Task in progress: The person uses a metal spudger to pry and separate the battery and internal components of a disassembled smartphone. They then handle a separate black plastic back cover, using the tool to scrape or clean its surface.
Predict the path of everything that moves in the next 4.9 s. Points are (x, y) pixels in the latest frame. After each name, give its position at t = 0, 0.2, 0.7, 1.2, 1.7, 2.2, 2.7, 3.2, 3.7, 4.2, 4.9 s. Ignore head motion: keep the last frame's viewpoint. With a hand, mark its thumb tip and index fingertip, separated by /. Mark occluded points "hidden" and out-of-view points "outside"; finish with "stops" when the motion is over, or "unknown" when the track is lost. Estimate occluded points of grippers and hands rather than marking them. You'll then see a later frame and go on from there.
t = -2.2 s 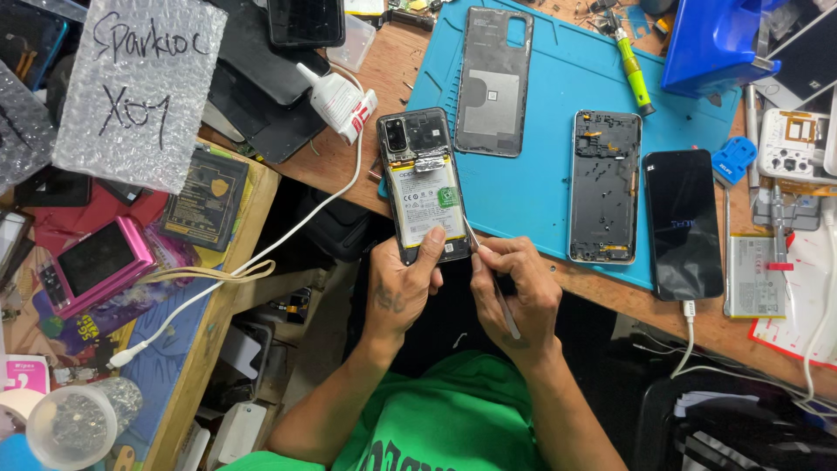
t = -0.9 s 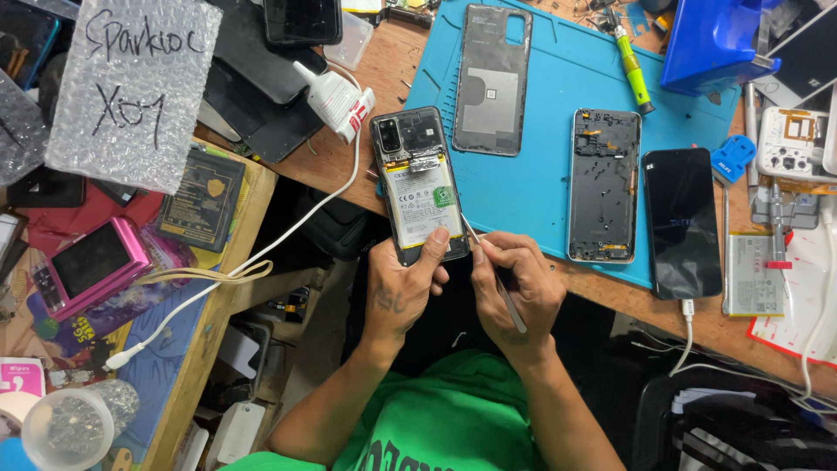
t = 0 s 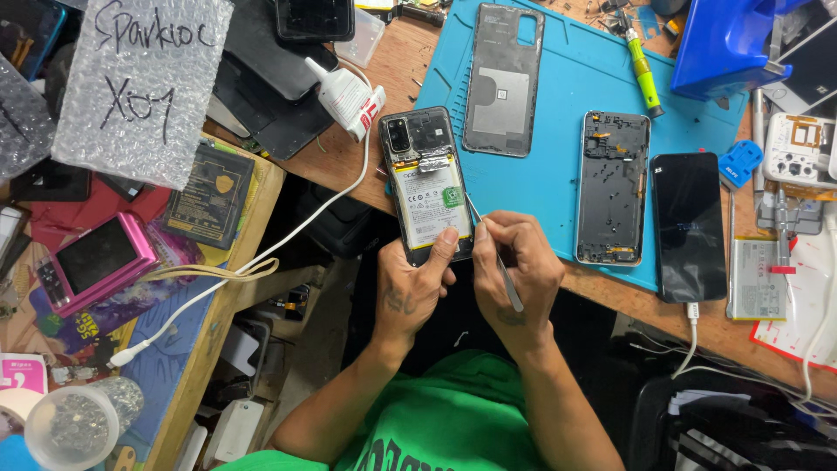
thin metal spudger: (494, 254) (494, 269) (492, 250) (494, 244) (494, 239) (491, 241) (487, 234) (498, 239) (489, 237) (497, 234) (499, 232)
right hand: (482, 227)/(490, 237) (480, 236)/(490, 245) (477, 223)/(485, 225) (478, 219)/(484, 217) (478, 215)/(484, 213) (475, 216)/(479, 213) (473, 207)/(478, 207) (484, 214)/(484, 211) (474, 211)/(477, 212) (476, 213)/(489, 206) (481, 212)/(485, 205)

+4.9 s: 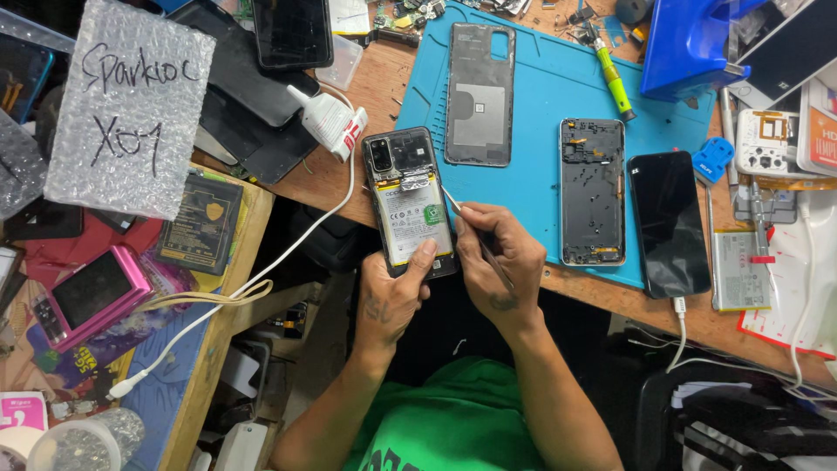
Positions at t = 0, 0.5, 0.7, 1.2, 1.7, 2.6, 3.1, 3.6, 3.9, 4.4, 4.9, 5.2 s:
left hand: (431, 244)/(441, 255) (429, 242)/(438, 246) (430, 242)/(439, 247) (429, 242)/(440, 253) (408, 247)/(391, 227) (441, 212)/(428, 170) stops

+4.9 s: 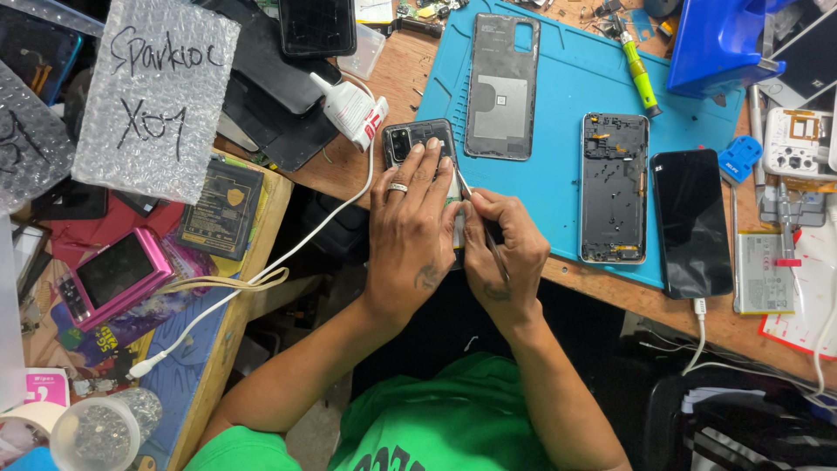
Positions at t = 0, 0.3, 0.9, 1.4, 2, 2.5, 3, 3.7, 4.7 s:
right hand: (468, 203)/(473, 200) (480, 208)/(481, 202) (472, 208)/(479, 205) (474, 209)/(480, 206) (475, 217)/(481, 215) (469, 215)/(476, 209) (477, 197)/(482, 187) stops

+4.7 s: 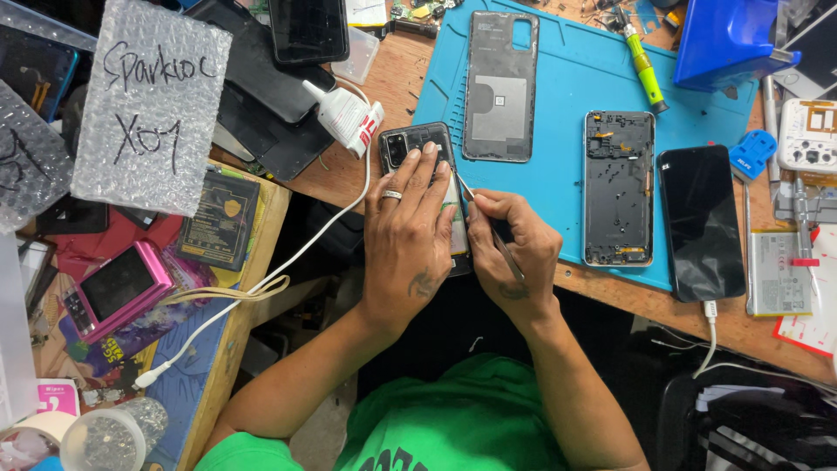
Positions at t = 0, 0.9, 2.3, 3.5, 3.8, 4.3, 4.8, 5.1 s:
thin metal spudger: (490, 228) (474, 222) (468, 226) (471, 227) (472, 232) (476, 236) (522, 253) (543, 289)
left hand: (454, 206)/(444, 167) (450, 206)/(442, 167) (445, 202)/(440, 166) (447, 203)/(441, 166) (447, 203)/(442, 167) (445, 207)/(441, 166) (454, 198)/(448, 153) (470, 244)/(459, 245)
right hand: (472, 204)/(478, 196) (460, 208)/(463, 189) (458, 221)/(458, 202) (458, 207)/(462, 191) (458, 225)/(460, 207) (459, 224)/(465, 211) (498, 240)/(504, 225) (532, 286)/(530, 279)

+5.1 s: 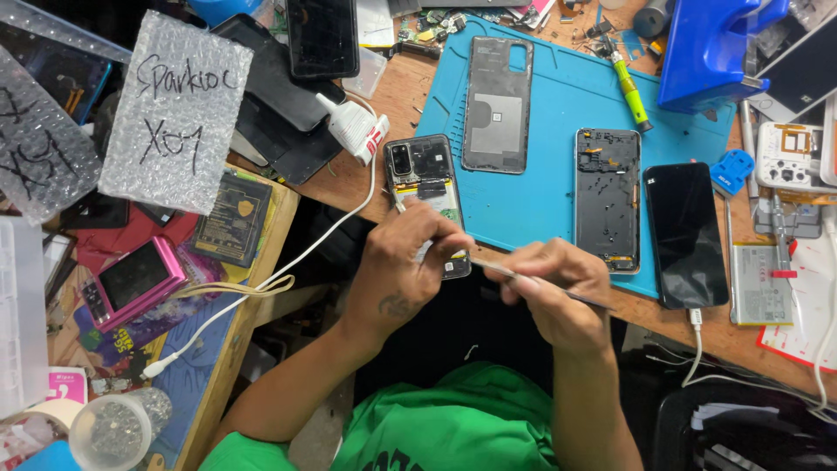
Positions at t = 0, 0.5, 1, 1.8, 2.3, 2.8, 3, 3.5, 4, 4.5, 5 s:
opened smartphone with exposed white battery: (426, 208) (426, 208) (426, 208) (393, 234) (389, 248) (398, 265) (387, 250) (383, 239) (382, 235) (383, 236) (380, 228)
thin metal spudger: (536, 283) (534, 324) (551, 302) (519, 317) (504, 295) (500, 291) (511, 279) (517, 274) (518, 266) (508, 281) (511, 271)
left hand: (466, 238)/(456, 239) (462, 311)/(446, 316) (378, 259)/(373, 249) (466, 262)/(471, 256) (462, 253)/(463, 252) (467, 260)/(467, 253) (458, 257)/(459, 268) (454, 257)/(458, 265) (453, 254)/(453, 261) (454, 256)/(454, 268) (449, 254)/(447, 268)
right hand: (526, 280)/(524, 273) (513, 324)/(507, 314) (537, 291)/(529, 267) (494, 291)/(506, 277) (481, 272)/(495, 273) (478, 264)/(489, 261) (483, 263)/(492, 259) (484, 258)/(493, 254) (489, 257)/(496, 247) (483, 261)/(494, 261) (479, 263)/(482, 249)

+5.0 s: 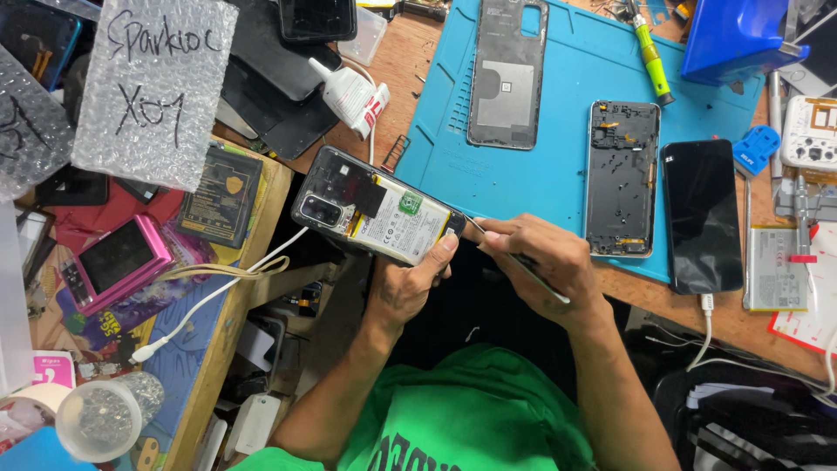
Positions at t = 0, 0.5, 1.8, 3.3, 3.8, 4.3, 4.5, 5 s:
opened smartphone with exposed white battery: (379, 209) (385, 203) (383, 244) (404, 241) (406, 240) (403, 242) (402, 241) (407, 254)
thin metal spudger: (518, 259) (524, 255) (561, 290) (524, 289) (512, 271) (500, 236) (504, 236) (543, 260)
left hand: (452, 238)/(449, 252) (455, 237)/(452, 244) (476, 268)/(472, 263) (445, 242)/(447, 236) (447, 246)/(435, 232) (446, 248)/(438, 235) (450, 250)/(442, 236) (444, 262)/(459, 241)
right hand: (484, 249)/(488, 235) (490, 245)/(493, 230) (518, 262)/(521, 264) (505, 269)/(518, 257) (498, 272)/(507, 267) (481, 226)/(490, 225) (481, 225)/(490, 220) (512, 258)/(518, 240)

